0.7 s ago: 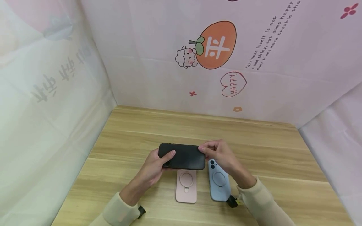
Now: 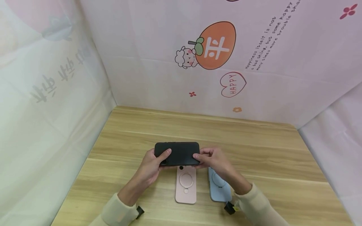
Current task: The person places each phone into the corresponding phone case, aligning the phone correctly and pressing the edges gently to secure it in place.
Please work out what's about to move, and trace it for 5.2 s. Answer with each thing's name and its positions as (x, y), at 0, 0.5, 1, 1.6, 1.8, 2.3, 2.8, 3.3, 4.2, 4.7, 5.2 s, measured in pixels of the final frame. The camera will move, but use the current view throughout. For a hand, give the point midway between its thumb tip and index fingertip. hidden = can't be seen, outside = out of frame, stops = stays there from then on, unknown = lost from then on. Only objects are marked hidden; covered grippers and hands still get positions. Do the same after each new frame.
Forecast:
black phone in black case: (177, 154) (176, 153) (177, 154) (179, 156) (182, 164) (185, 171) (180, 159) (172, 162) (157, 172) (155, 174) (154, 175)
left hand: (174, 148) (174, 148) (173, 148) (176, 151) (181, 158) (184, 164) (178, 158) (171, 159) (158, 169) (156, 171) (153, 172)
right hand: (196, 158) (194, 161) (195, 162) (195, 163) (195, 166) (190, 171) (188, 164) (182, 163) (168, 172) (165, 173) (165, 174)

